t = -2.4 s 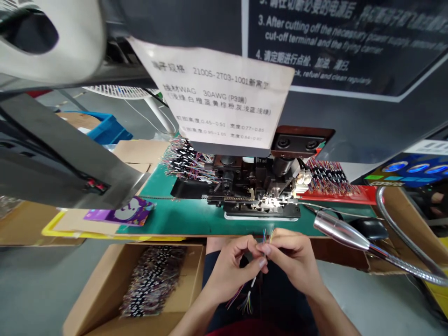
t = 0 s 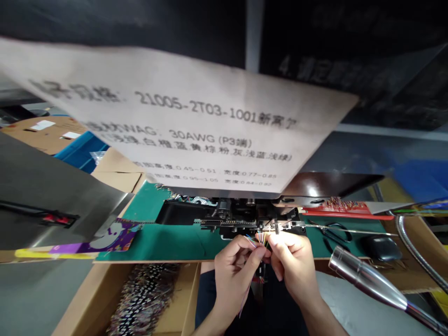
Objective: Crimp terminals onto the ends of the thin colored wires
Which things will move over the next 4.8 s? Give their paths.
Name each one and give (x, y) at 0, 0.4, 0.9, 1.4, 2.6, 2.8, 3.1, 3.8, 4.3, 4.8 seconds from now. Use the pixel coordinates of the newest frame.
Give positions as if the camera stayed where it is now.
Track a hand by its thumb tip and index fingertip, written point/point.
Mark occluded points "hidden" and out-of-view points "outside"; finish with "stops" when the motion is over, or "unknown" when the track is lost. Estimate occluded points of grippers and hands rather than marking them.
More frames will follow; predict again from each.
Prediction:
right hand: (268, 233)/(258, 254) (269, 235)/(260, 249) (271, 234)/(259, 253) (271, 229)/(258, 248) (268, 232)/(256, 246) (265, 236)/(255, 243) (271, 230)/(257, 248) (267, 234)/(257, 246) (271, 230)/(259, 250) (268, 234)/(256, 250)

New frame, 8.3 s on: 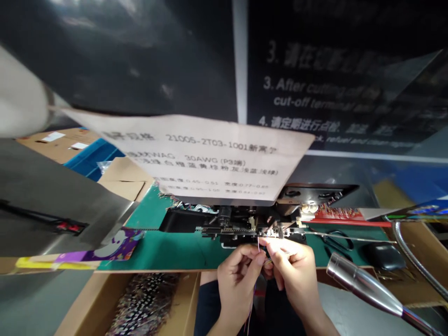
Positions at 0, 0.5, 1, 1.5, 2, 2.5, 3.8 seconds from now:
thin multicolored wire harness: (262, 267) (265, 271) (263, 268) (264, 268) (264, 269) (263, 270) (447, 332)
left hand: (262, 252)/(262, 260) (263, 255)/(263, 266) (261, 252)/(259, 262) (264, 253)/(262, 266) (266, 254)/(263, 263) (266, 253)/(263, 262) (199, 247)/(201, 232)
right hand: (268, 240)/(258, 254) (267, 246)/(258, 255) (270, 237)/(260, 257) (265, 244)/(255, 251) (272, 237)/(261, 256) (271, 237)/(259, 252) outside/(405, 308)

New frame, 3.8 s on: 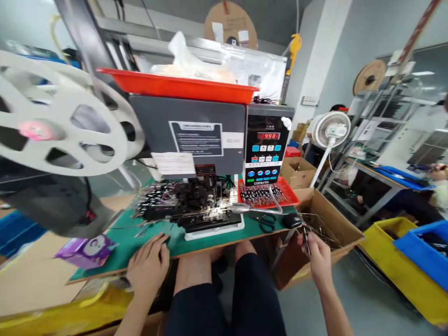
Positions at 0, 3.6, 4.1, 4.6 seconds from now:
left hand: (165, 246)/(167, 237) (162, 248)/(172, 235) (161, 226)/(167, 218) (163, 238)/(173, 238)

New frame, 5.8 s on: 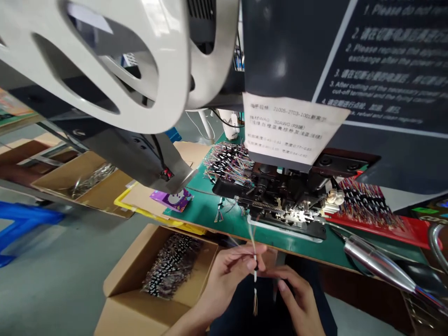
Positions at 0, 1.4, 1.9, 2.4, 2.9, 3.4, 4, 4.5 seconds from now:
thin multicolored wire harness: (255, 266) (283, 273) (288, 280) (284, 268) (281, 270) (278, 277) (283, 269) (282, 265)
left hand: (253, 259)/(260, 249) (282, 266)/(281, 271) (273, 288)/(278, 254) (289, 266)/(286, 272) (285, 265)/(282, 269) (283, 263)/(278, 271) (284, 268)/(283, 270) (290, 257)/(281, 263)
right hand: (281, 280)/(272, 274) (289, 258)/(288, 268) (299, 264)/(300, 276) (288, 260)/(288, 266) (289, 253)/(287, 262) (279, 261)/(277, 268) (287, 249)/(284, 256) (283, 249)/(280, 262)

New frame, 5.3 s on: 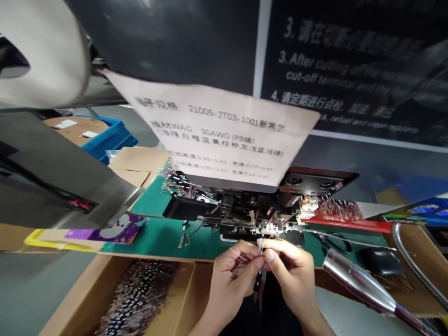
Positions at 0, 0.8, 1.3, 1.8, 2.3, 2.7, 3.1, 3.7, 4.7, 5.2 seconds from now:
left hand: (265, 256)/(262, 261) (262, 251)/(260, 259) (259, 248)/(255, 259) stops
right hand: (264, 248)/(254, 246) (266, 240)/(259, 256) (269, 233)/(258, 252) (264, 239)/(257, 257) (268, 233)/(259, 250) (265, 237)/(255, 250) (268, 232)/(257, 248) (264, 235)/(257, 257) (262, 238)/(256, 257) (265, 240)/(255, 247)

